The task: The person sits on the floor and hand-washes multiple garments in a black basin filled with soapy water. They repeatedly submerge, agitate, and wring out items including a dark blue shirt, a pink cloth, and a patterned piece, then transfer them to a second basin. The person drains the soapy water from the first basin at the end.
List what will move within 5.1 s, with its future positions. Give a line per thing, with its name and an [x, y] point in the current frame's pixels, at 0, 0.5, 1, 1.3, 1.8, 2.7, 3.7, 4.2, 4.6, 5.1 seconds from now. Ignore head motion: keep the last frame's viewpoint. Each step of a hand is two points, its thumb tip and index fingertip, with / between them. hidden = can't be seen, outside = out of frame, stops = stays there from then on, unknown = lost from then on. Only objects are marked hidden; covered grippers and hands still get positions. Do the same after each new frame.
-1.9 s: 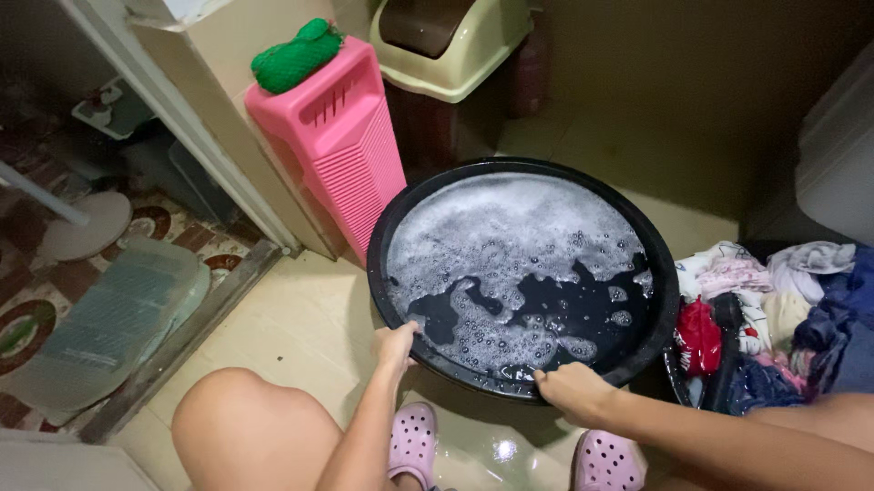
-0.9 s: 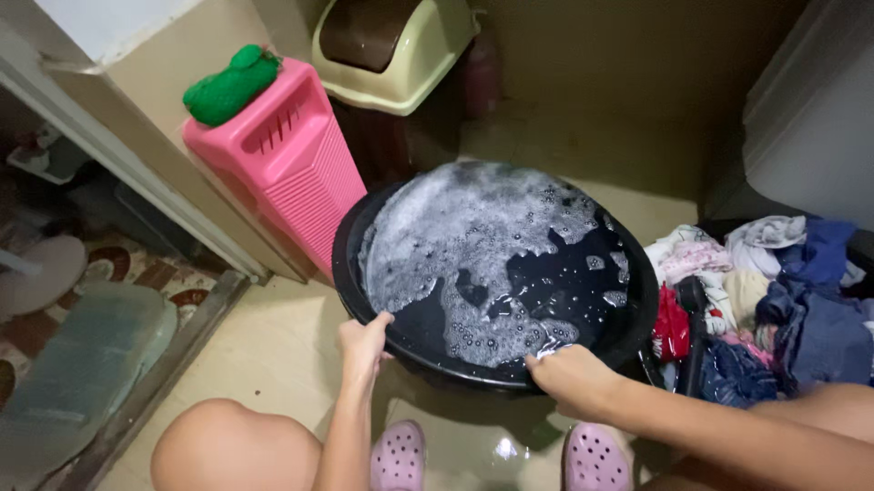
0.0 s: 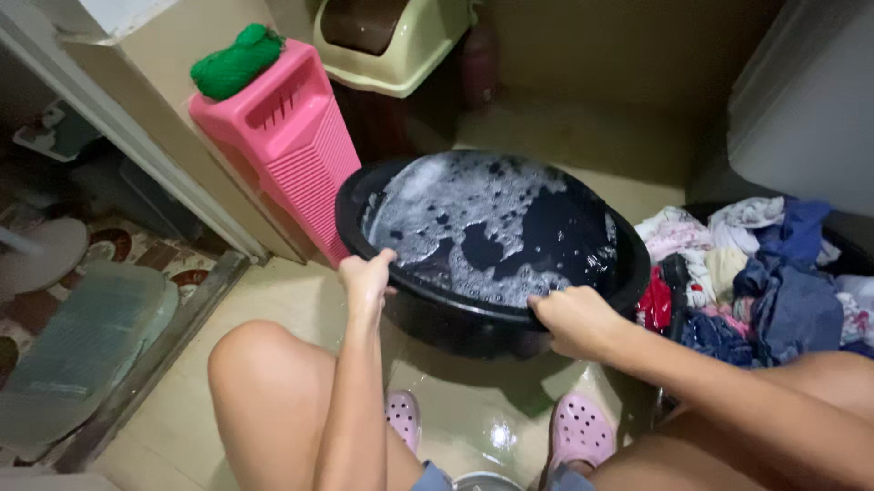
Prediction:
black plastic wash basin: [492, 254] [499, 251] [500, 252] [500, 251] [490, 255] [477, 254] [500, 221] [507, 213] [507, 204] [525, 203]
left hand: [391, 251]/[384, 263] [401, 231]/[394, 242] [405, 222]/[399, 226] [402, 221]/[397, 223] [390, 217]/[385, 217] [380, 211]/[371, 206] [446, 132]/[432, 135] [462, 107]/[444, 110] [483, 90]/[466, 94] [537, 60]/[507, 52]
right hand: [560, 332]/[542, 310] [568, 330]/[549, 303] [578, 322]/[557, 295] [578, 318]/[557, 290] [570, 322]/[546, 294] [616, 296]/[623, 295] [585, 347]/[599, 348] [662, 271]/[645, 271] [681, 281]/[662, 265] [662, 265]/[649, 259]

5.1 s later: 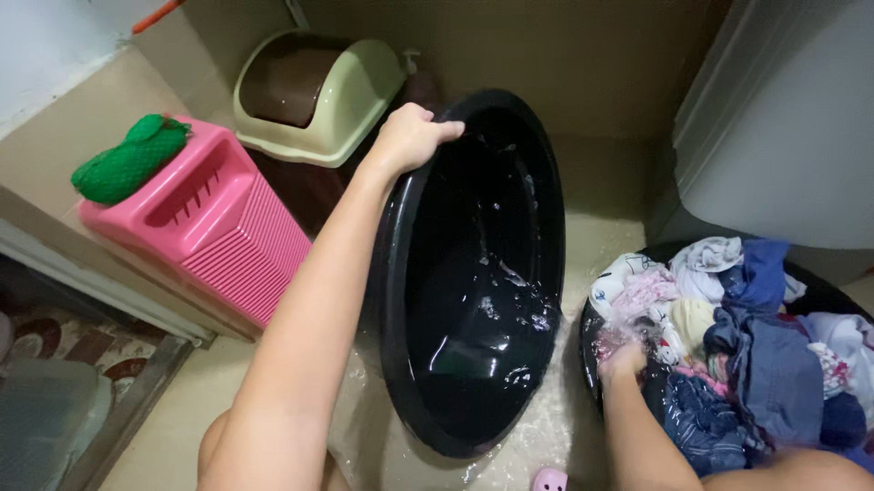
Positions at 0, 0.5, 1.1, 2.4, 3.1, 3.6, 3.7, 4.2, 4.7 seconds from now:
black plastic wash basin: [464, 276] [476, 272] [471, 273] [471, 268] [471, 268] [476, 264] [463, 264] [434, 255] [411, 245]
left hand: [458, 130]/[429, 120] [465, 122]/[442, 129] [459, 128]/[435, 136] [447, 150]/[421, 161] [434, 185]/[419, 179] [496, 206]/[488, 194] [519, 216]/[514, 200] [526, 248]/[515, 237] [455, 258]/[440, 245]
right hand: [621, 310]/[608, 303] [592, 174]/[567, 162] [644, 323]/[628, 309] [569, 268]/[555, 256] [474, 410]/[506, 391] [430, 408]/[437, 413] [422, 406]/[415, 409] [405, 412]/[396, 410] [418, 410]/[418, 399]

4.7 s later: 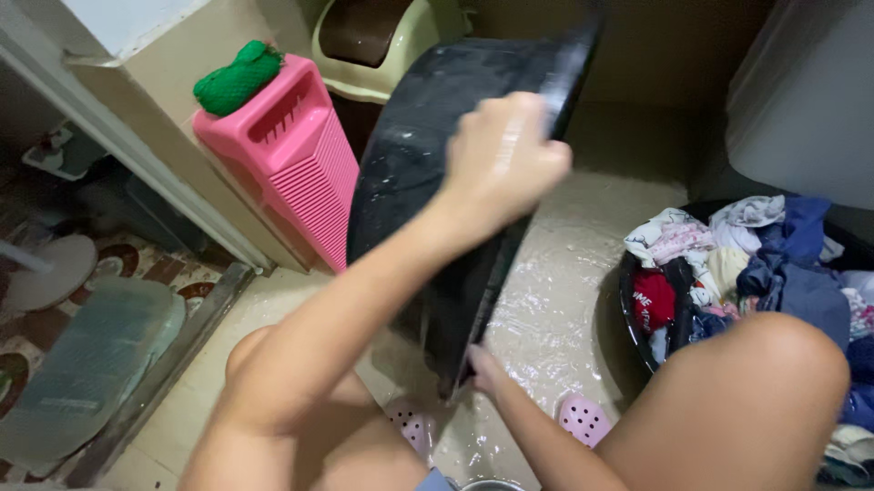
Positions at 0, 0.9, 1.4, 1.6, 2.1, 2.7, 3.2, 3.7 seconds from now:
black plastic wash basin: [457, 198] [473, 280] [442, 276] [445, 269] stops
pink plastic washboard: [291, 157] [291, 157] [291, 157] [291, 157] [291, 157] [291, 157] [291, 157] [393, 190]
left hand: [541, 143]/[526, 136] [352, 318]/[340, 338] [357, 327]/[333, 323] [418, 270]/[393, 277] [703, 258]/[694, 240] [588, 298]/[607, 259] [502, 234]/[516, 201] [400, 227]/[336, 192]
right hand: [459, 341]/[458, 334] [592, 310]/[627, 273] [571, 298]/[604, 267] [624, 269]/[630, 261] [783, 313]/[781, 296] [725, 289]/[728, 282] [695, 273]/[710, 268] [528, 208]/[528, 202]

